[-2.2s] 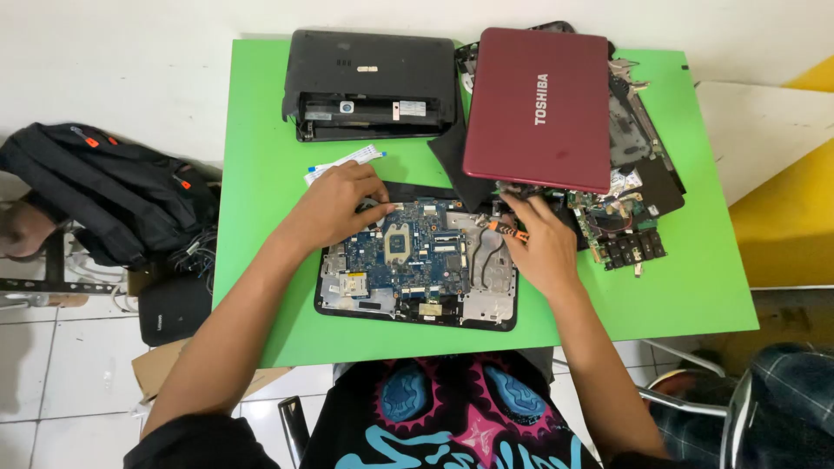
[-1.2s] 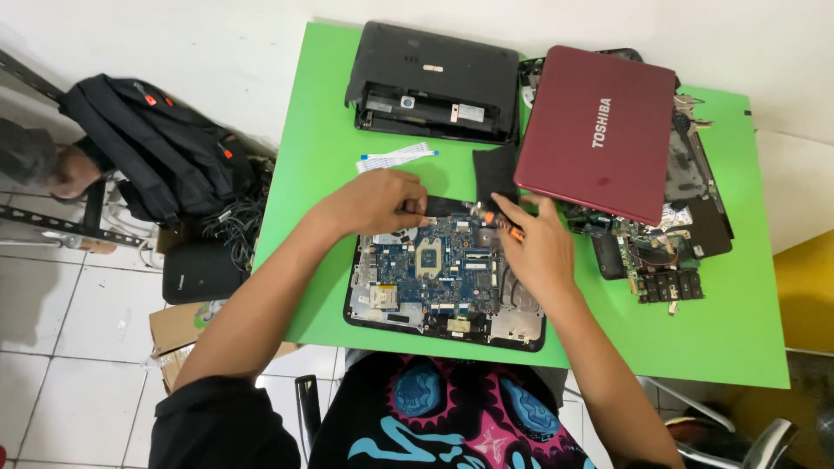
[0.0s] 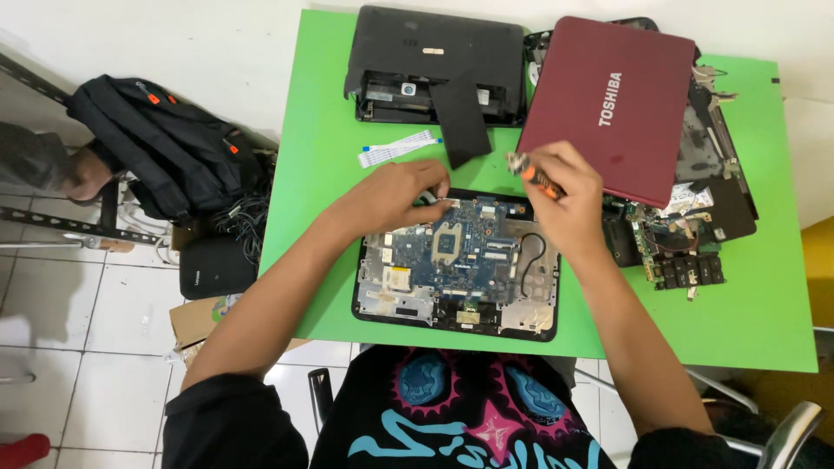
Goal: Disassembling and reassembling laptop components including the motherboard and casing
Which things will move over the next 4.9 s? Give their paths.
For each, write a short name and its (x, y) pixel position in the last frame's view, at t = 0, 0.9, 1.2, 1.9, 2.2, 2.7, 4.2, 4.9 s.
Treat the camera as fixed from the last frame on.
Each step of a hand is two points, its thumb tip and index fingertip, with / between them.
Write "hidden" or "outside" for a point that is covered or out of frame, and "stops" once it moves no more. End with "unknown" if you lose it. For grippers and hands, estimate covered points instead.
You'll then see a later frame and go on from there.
blue laptop motherboard with fan: (450, 250) (476, 203) (477, 183) (503, 158) (499, 173) (518, 171) (550, 188) (516, 201)
orange and black screwdriver: (538, 180) (560, 209) (561, 200) (582, 199) (616, 181) (642, 177) (620, 139) (592, 166)
left hand: (446, 211)/(437, 197) (450, 213)/(460, 232) (447, 212)/(463, 252) (429, 170)/(473, 215) (426, 148)/(452, 169) (450, 200)/(411, 218) (472, 223)/(494, 198) (458, 283)/(503, 184)
right hand: (524, 172)/(518, 166) (524, 205)/(558, 156) (534, 204)/(542, 208) (552, 198)/(557, 204) (569, 188)/(569, 203) (592, 190)/(593, 203) (613, 181)/(574, 185) (575, 194)/(567, 195)

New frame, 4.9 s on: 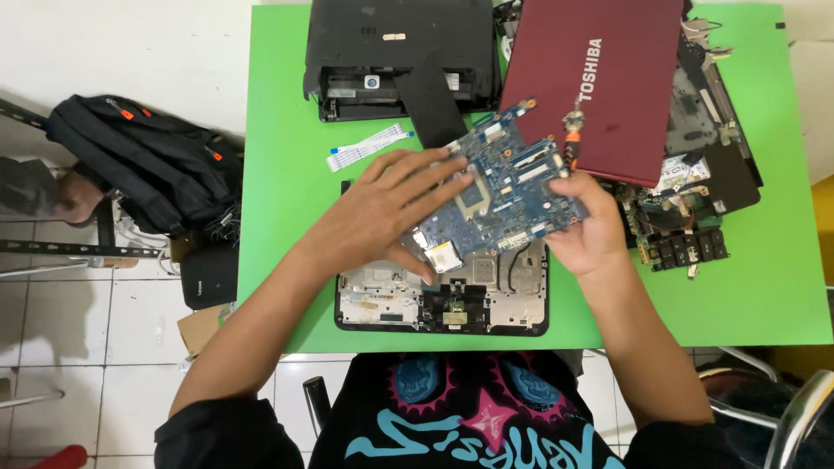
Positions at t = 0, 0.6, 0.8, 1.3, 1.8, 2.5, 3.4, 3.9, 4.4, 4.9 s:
blue laptop motherboard with fan: (490, 195) (441, 236) (441, 253) (443, 260) (446, 258) (446, 255) (438, 256) (448, 262) (445, 246) (438, 220)
orange and black screwdriver: (571, 149) (517, 195) (519, 191) (521, 189) (516, 194) (563, 176) (504, 192) (596, 180) (600, 183) (653, 172)
left hand: (434, 289)/(470, 182) (423, 213)/(432, 175) (425, 212)/(439, 199) (426, 252)/(445, 210) (441, 244)/(424, 204) (439, 230)/(431, 210) (452, 216)/(461, 199) (446, 334)/(477, 218) (435, 316)/(474, 205) (434, 284)/(463, 192)
right hand: (554, 180)/(547, 182) (503, 207)/(498, 197) (509, 200)/(504, 187) (520, 194)/(527, 179) (525, 186)/(517, 185) (571, 166)/(562, 162) (517, 197)/(498, 185) (612, 151)/(598, 172) (596, 152)/(566, 163) (623, 145)/(617, 143)

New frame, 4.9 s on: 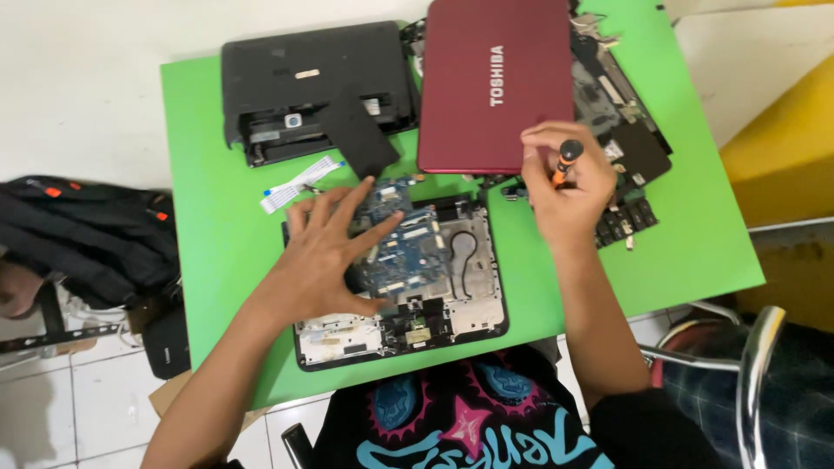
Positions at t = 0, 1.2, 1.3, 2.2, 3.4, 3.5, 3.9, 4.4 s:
blue laptop motherboard with fan: (378, 245) (370, 247) (372, 245) (371, 253) (347, 251) (348, 249) (382, 261) (460, 248)
orange and black screwdriver: (564, 164) (616, 72) (616, 64) (665, 120) (420, 240) (413, 235) (414, 210) (541, 175)
red Toshiba laptop lid: (496, 81) (517, 23) (518, 18) (575, 6) (496, 94) stops
black laptop bottom case frame: (589, 94) (589, 94) (589, 94) (461, 119) (236, 269) (225, 273) (210, 270) (220, 287)
left hand: (391, 308)/(400, 212) (376, 301)/(388, 216) (386, 301)/(386, 208) (412, 163)/(426, 163) (134, 231)/(143, 243) (126, 232)/(124, 252) (98, 196)/(143, 225) (71, 165)/(168, 193)
right hand: (534, 143)/(526, 142) (650, 58)/(593, 28) (651, 31)/(601, 29) (691, 72)/(685, 39) (408, 290)/(384, 178) (406, 291)/(378, 182) (399, 266)/(399, 183) (498, 216)/(499, 201)

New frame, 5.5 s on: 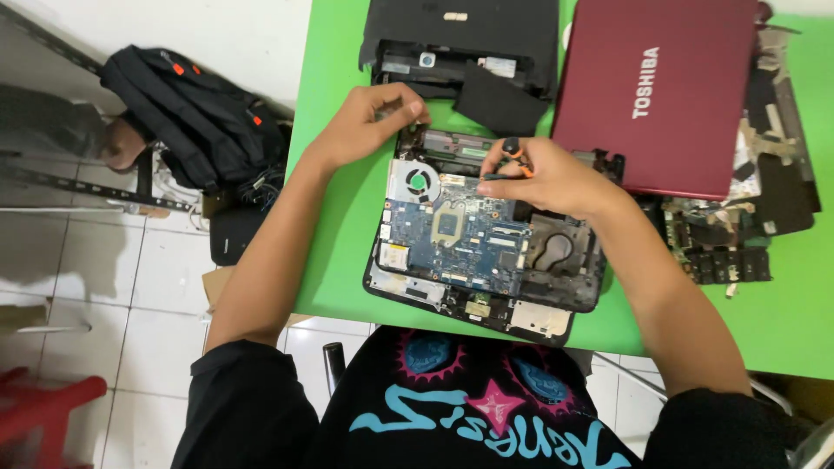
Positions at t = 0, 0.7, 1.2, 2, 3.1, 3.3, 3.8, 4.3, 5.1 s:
blue laptop motherboard with fan: (453, 232) (447, 221) (444, 226) (432, 230) stops
orange and black screwdriver: (517, 159) (502, 198) (474, 253) (483, 280) (777, 164) outside outside outside (675, 1)
red Toshiba laptop lid: (650, 89) (650, 89) (650, 89) (650, 89) (677, 95) (687, 92) (693, 52) (514, 59) (512, 51)
black laptop bottom case frame: (498, 215) (494, 214) (493, 216) (472, 216) (466, 225) (466, 226) (470, 225) (469, 233) (469, 233)
left hand: (420, 105)/(427, 119) (414, 127)/(422, 122) (412, 129)/(417, 125) (416, 141)/(430, 134) (443, 145)/(438, 155) (444, 145)/(437, 156) (451, 146)/(449, 150) (432, 127)/(438, 120) (457, 164)/(462, 142)
right hand: (479, 190)/(486, 180) (472, 187)/(487, 172) (448, 282)/(439, 187) (450, 274)/(454, 235) (708, 158)/(749, 181) (777, 129)/(782, 143) outside outside unknown

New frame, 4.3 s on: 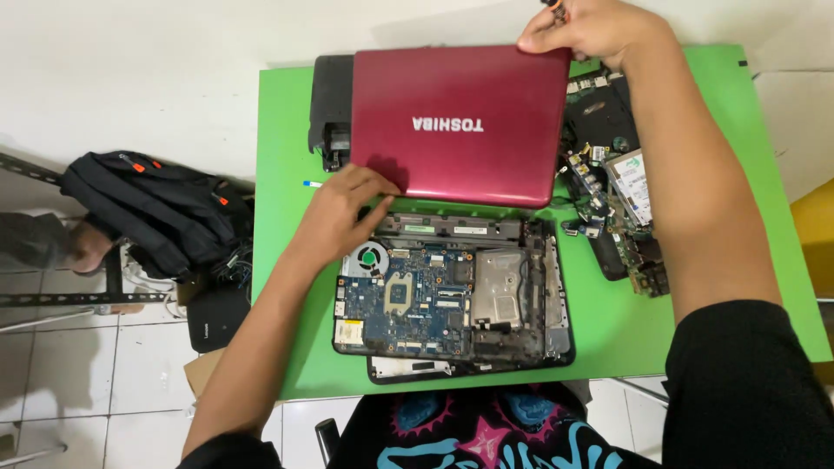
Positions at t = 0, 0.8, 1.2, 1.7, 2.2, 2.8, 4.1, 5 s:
orange and black screwdriver: (558, 9) (581, 63) (593, 91) (534, 217) (500, 243) (519, 242) (403, 265) (399, 271)
black laptop bottom case frame: (443, 289) (443, 289) (441, 288) (459, 289) (463, 288) (490, 296) (471, 302) (472, 297)
laptop palmrest with silver metal plate: (469, 305) (469, 305) (465, 299) (476, 298) (473, 298) (493, 299) (470, 301) (470, 301)
left hand: (392, 199)/(396, 192) (421, 229)/(422, 207) (470, 382)/(508, 335) (507, 367)/(531, 332) (510, 360)/(531, 325) (549, 367)/(569, 346) (390, 246)/(398, 242) (385, 244)/(392, 244)

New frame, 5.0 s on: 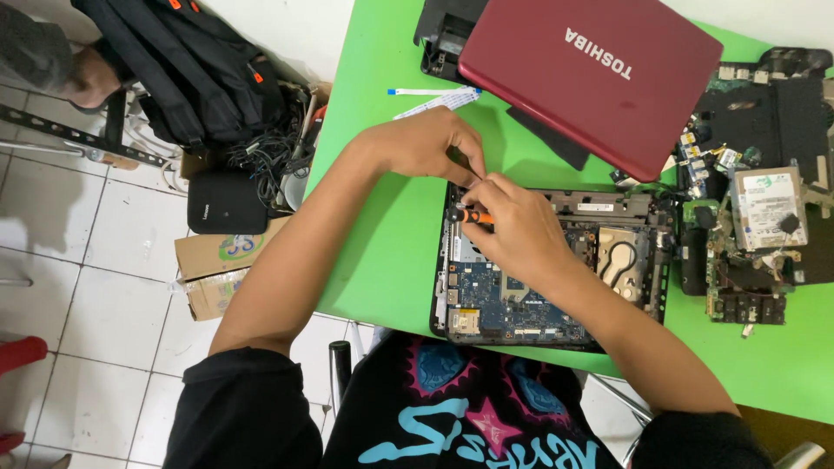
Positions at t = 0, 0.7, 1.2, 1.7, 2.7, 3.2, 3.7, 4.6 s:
orange and black screwdriver: (480, 216) (485, 213) (509, 188) (515, 174) (521, 183) (520, 195) (500, 198) (489, 216)
right hand: (465, 217)/(471, 206) (471, 213)/(474, 205) (479, 209)/(469, 205) (489, 201)/(471, 187) (487, 227)/(482, 198) (478, 234)/(474, 206) (474, 202)/(476, 196) (480, 219)/(473, 203)

